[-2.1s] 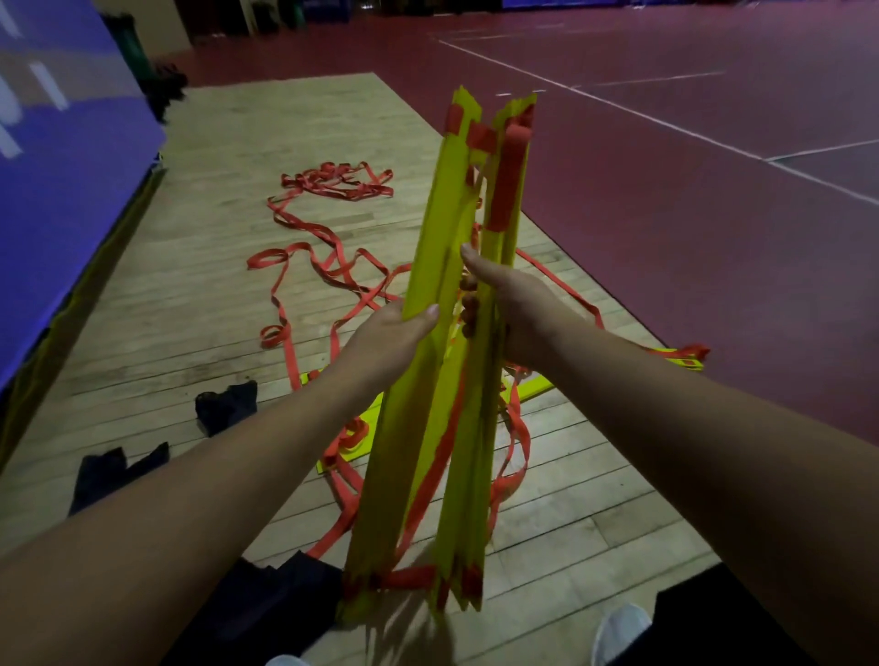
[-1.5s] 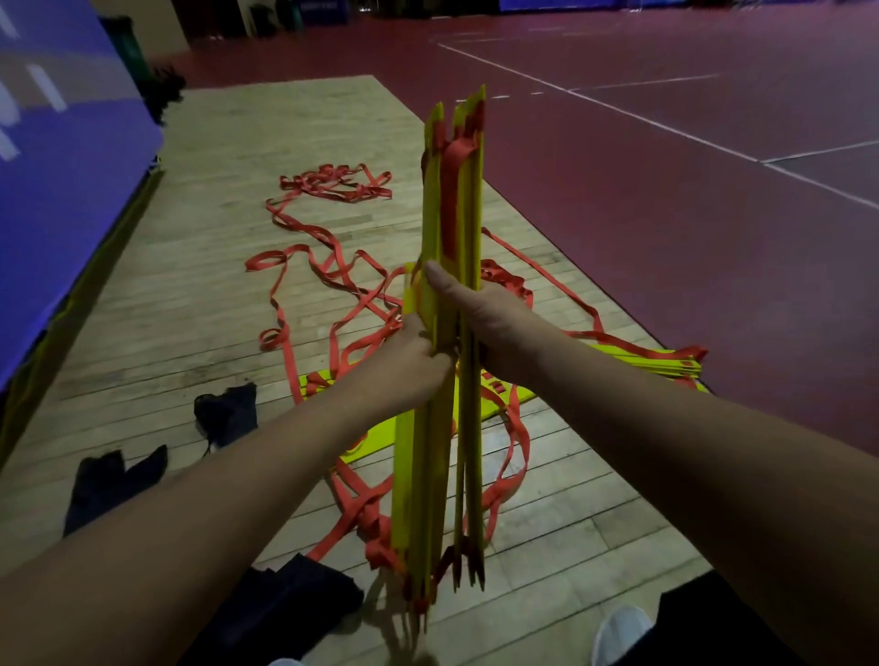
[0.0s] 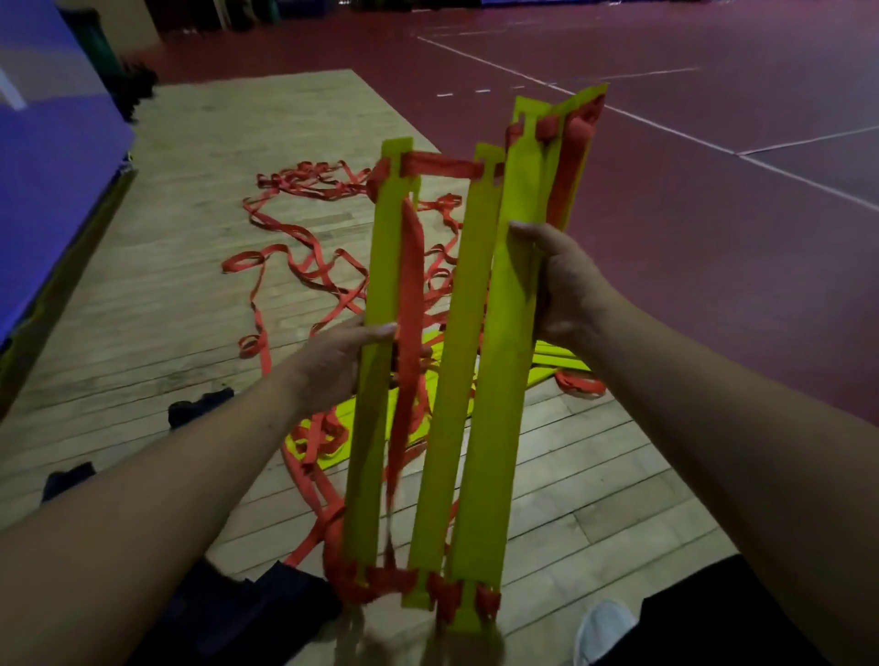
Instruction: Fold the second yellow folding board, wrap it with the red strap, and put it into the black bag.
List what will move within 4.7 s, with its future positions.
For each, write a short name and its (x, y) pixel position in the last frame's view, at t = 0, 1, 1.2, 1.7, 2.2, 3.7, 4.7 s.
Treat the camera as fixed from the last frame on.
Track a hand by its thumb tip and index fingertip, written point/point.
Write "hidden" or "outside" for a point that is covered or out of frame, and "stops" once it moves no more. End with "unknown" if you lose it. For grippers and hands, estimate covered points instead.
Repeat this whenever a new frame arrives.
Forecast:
yellow slatted folding board: (460, 364) (452, 360) (440, 355) (419, 341) (409, 364) (508, 308) (565, 278)
red strap: (405, 371) (405, 371) (405, 371) (405, 371) (405, 371) (395, 437) (444, 469)
left hand: (405, 330)/(415, 318) (430, 306)/(445, 312) (402, 279)/(427, 293) (396, 259)/(431, 267) (396, 261)/(424, 278) (391, 423)/(415, 411) (445, 470)/(469, 474)
right hand: (504, 227)/(477, 246) (443, 241)/(443, 266) (444, 232)/(455, 280) (396, 257)/(416, 285) (343, 321)/(389, 293) (485, 318)/(495, 329) (527, 257)/(523, 272)

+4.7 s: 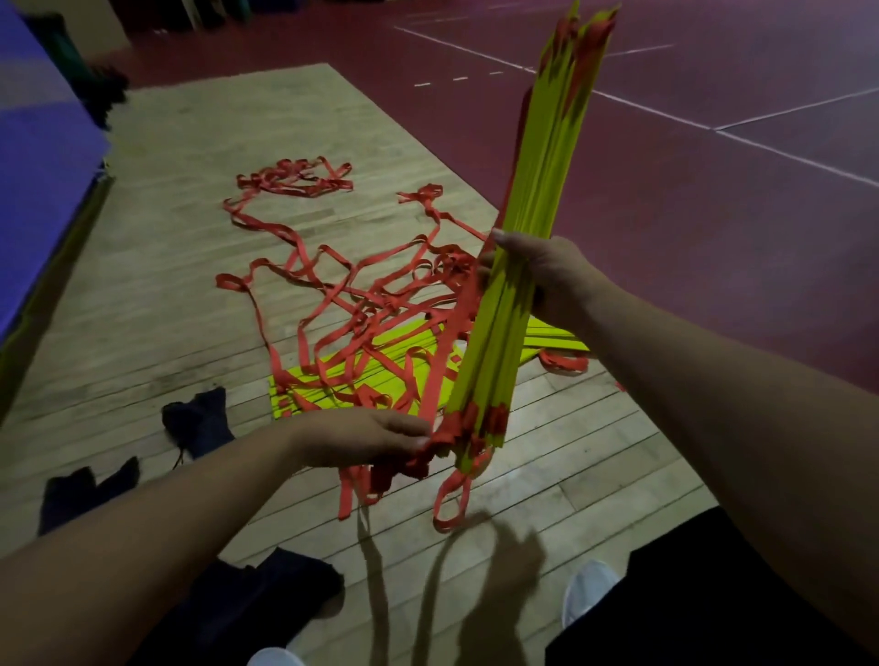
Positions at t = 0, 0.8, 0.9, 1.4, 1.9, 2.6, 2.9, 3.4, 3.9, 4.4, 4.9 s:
yellow slatted folding board: (522, 254) (518, 266) (518, 270) (546, 254) (540, 249) (549, 257) (531, 256) (529, 265) (514, 267) (479, 270) (505, 276)
red strap: (419, 439) (363, 401) (363, 403) (345, 383) (352, 407) (367, 411) (358, 358) (354, 380) (363, 428) (392, 475) (415, 467)
left hand: (421, 441)/(443, 444) (382, 395)/(392, 394) (375, 404)/(386, 401) (353, 389)/(331, 407) (393, 391)/(372, 371) (345, 464)/(351, 463) (384, 319)/(379, 331) (334, 336)/(348, 332) (359, 282)/(377, 311) (466, 388)/(438, 353) (414, 358)/(436, 320)
right hand: (486, 236)/(483, 251) (495, 232)/(496, 249) (496, 238)/(497, 251) (514, 235)/(520, 250) (513, 230)/(518, 246) (531, 227)/(534, 243) (519, 221)/(517, 235) (521, 229)/(521, 245) (503, 232)/(501, 246) (460, 245)/(448, 251) (498, 249)/(502, 250)

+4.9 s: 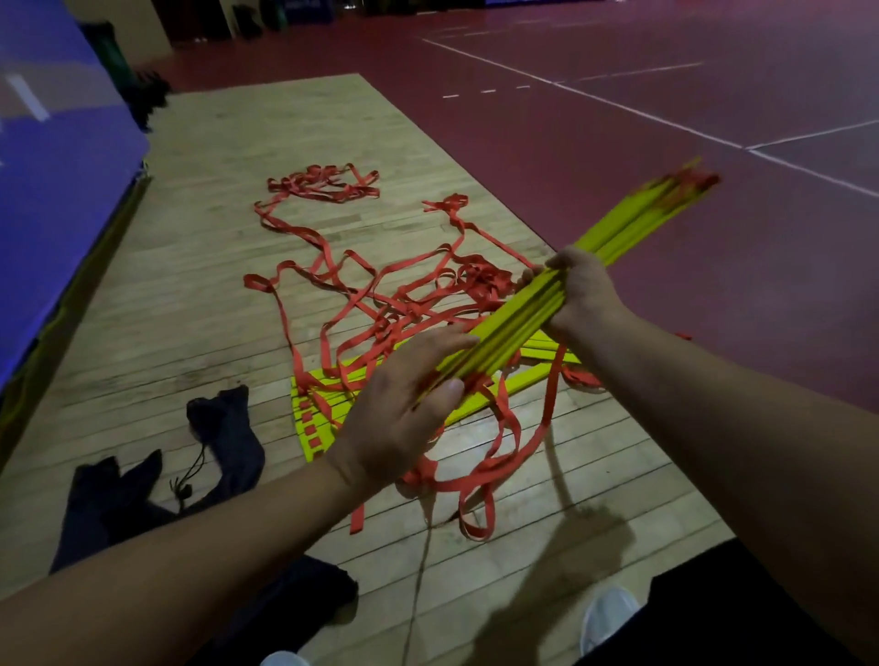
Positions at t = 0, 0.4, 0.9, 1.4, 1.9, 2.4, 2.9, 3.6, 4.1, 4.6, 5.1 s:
yellow slatted folding board: (547, 291) (536, 287) (477, 333) (417, 381) (405, 345) (407, 344) (432, 319) (538, 270) (539, 256) (495, 271) (458, 268)
red strap: (453, 481) (468, 482) (444, 498) (410, 498) (411, 480) (412, 490) (306, 389) (390, 440) (407, 386) (414, 349) (377, 308)
left hand: (458, 371)/(478, 333) (473, 361)/(479, 341) (413, 270)/(411, 292) (328, 252)/(362, 253) (310, 231)/(340, 250) (296, 220)/(315, 243) (272, 262)/(240, 315) (443, 392)/(438, 398) (447, 429)/(428, 354) (481, 386)/(443, 336) (388, 365)/(373, 306)
right hand: (537, 264)/(541, 265) (507, 262)/(511, 265) (448, 341)/(454, 350) (418, 413)/(397, 419) (404, 379)/(406, 327) (396, 379)/(414, 356) (421, 350)/(434, 344) (524, 223)/(529, 242) (523, 223)/(521, 231) (480, 231)/(477, 243) (449, 267)/(458, 325)

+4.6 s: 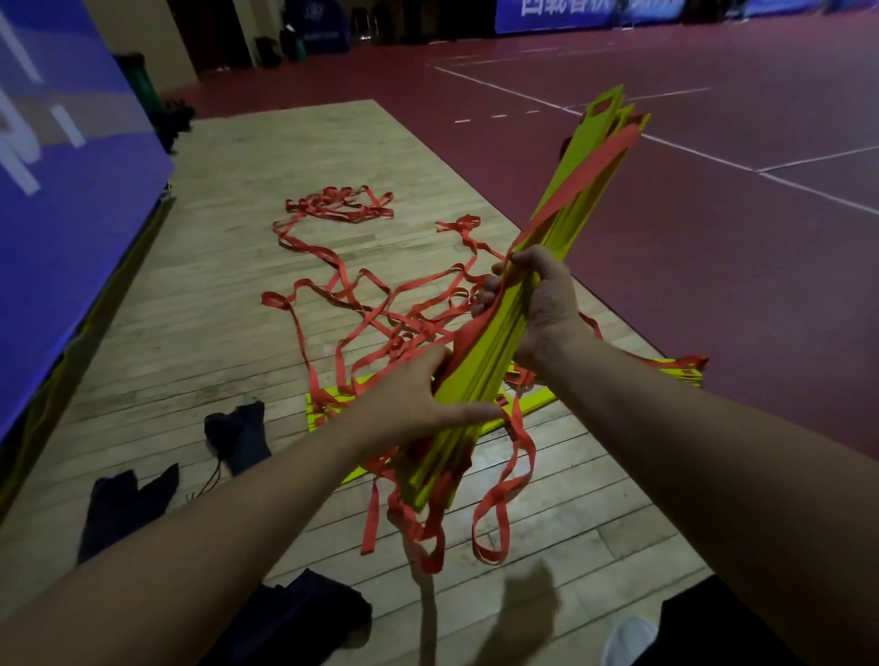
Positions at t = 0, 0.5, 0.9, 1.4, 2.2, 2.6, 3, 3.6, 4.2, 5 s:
yellow slatted folding board: (519, 295) (481, 291) (508, 398) (535, 391) (533, 390) (508, 386) (466, 393) (456, 382) (475, 378) (467, 362)
red strap: (439, 371) (401, 330) (430, 376) (421, 357) (394, 308) (383, 302) (368, 309) (366, 284) (356, 266) (365, 273)
left hand: (508, 409)/(465, 358) (412, 386)/(397, 327) (405, 396)/(420, 358) (436, 346)/(409, 348) (392, 242)/(431, 270) (400, 249)/(414, 301) (393, 260)/(399, 286) (378, 219)/(400, 242) (394, 254)/(378, 291) (415, 258)/(411, 309)
right hand: (503, 257)/(501, 269) (473, 291)/(479, 346) (434, 410)/(433, 391) (489, 417)/(498, 408) (481, 391)/(484, 386) (439, 371)/(452, 357) (417, 370)/(436, 348) (407, 348)/(412, 369) (397, 354)/(439, 330) (432, 360)/(443, 334)

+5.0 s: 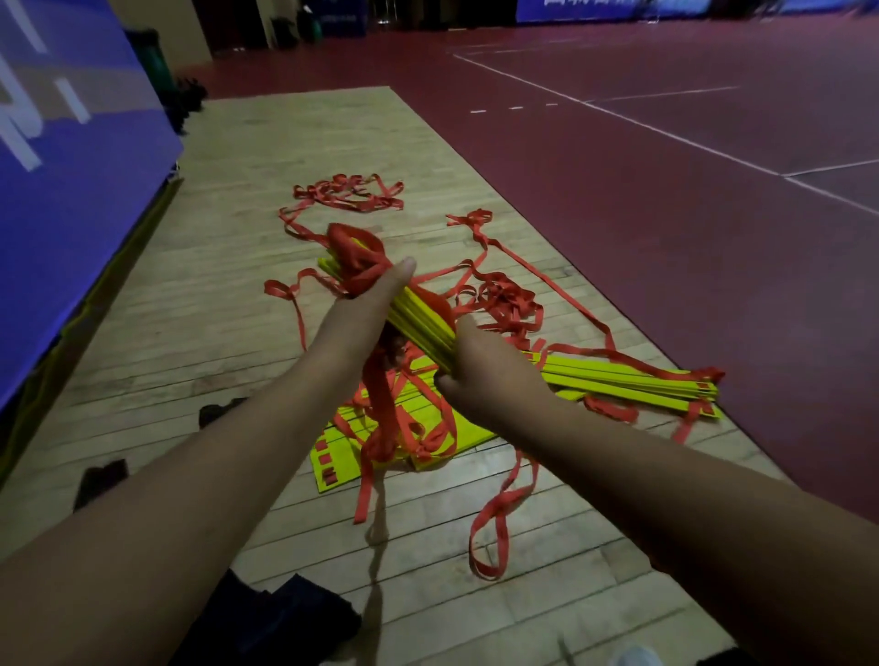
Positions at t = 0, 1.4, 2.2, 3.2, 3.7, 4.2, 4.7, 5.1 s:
yellow slatted folding board: (474, 378) (447, 369) (433, 362) (430, 372) (468, 398) (451, 394) (433, 369) (444, 375)
red strap: (365, 275) (343, 233) (332, 209) (318, 224) (360, 255) (336, 240) (334, 234) (335, 218)
left hand: (421, 260)/(414, 317) (367, 220)/(383, 250) (362, 212)/(376, 236) (364, 224)/(390, 258) (383, 270)/(389, 319) (371, 236)/(381, 290) (388, 252)/(393, 281) (382, 237)/(408, 261)
right hand: (436, 372)/(449, 343) (409, 376)/(415, 335) (418, 367)/(409, 360) (441, 314)/(422, 378) (422, 345)/(423, 380) (398, 388)/(406, 347) (392, 373)/(417, 324) (410, 345)/(401, 384)

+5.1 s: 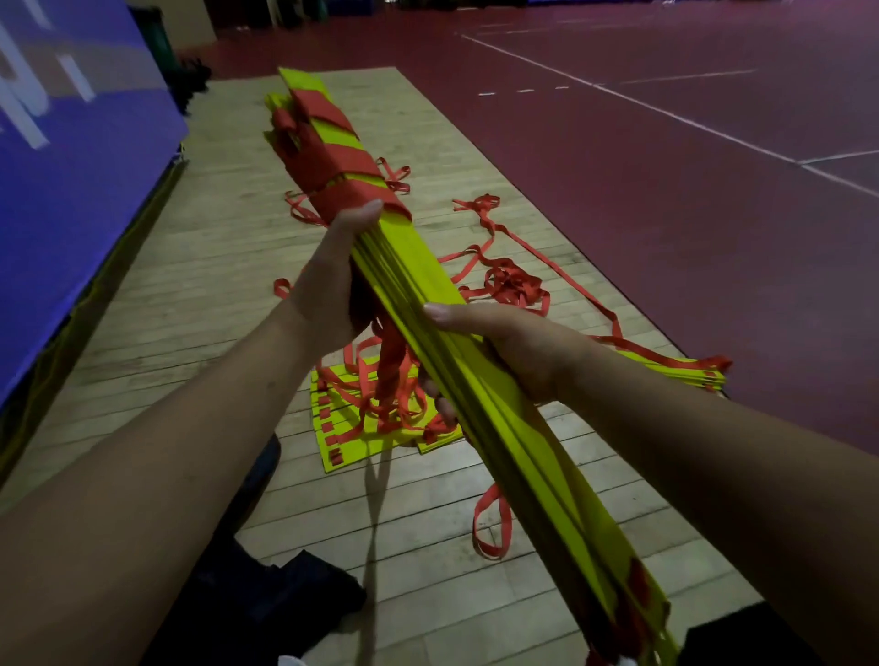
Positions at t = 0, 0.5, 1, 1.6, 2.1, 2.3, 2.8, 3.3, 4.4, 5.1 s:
yellow slatted folding board: (453, 350) (462, 354) (442, 328) (456, 343) (457, 332) (442, 335) (452, 333) (449, 342) (432, 348) (429, 317)
red strap: (346, 189) (350, 208) (344, 203) (321, 176) (353, 209) (345, 179) (343, 167) (346, 200) (344, 188) (319, 170)
left hand: (393, 209)/(418, 237) (399, 216)/(400, 268) (398, 215)/(400, 261) (369, 191)/(400, 245) (411, 229)/(409, 287) (396, 201)/(409, 255) (369, 180)/(412, 211) (405, 217)/(415, 267) (378, 199)/(401, 242) (376, 202)/(399, 228)
right hand: (420, 319)/(410, 359) (414, 344)/(435, 324) (408, 329)/(435, 308) (428, 278)/(405, 341) (432, 343)/(451, 308) (410, 354)/(435, 303) (428, 313)/(422, 348) (418, 346)/(446, 309) (401, 360)/(401, 334) (418, 308)/(427, 310)

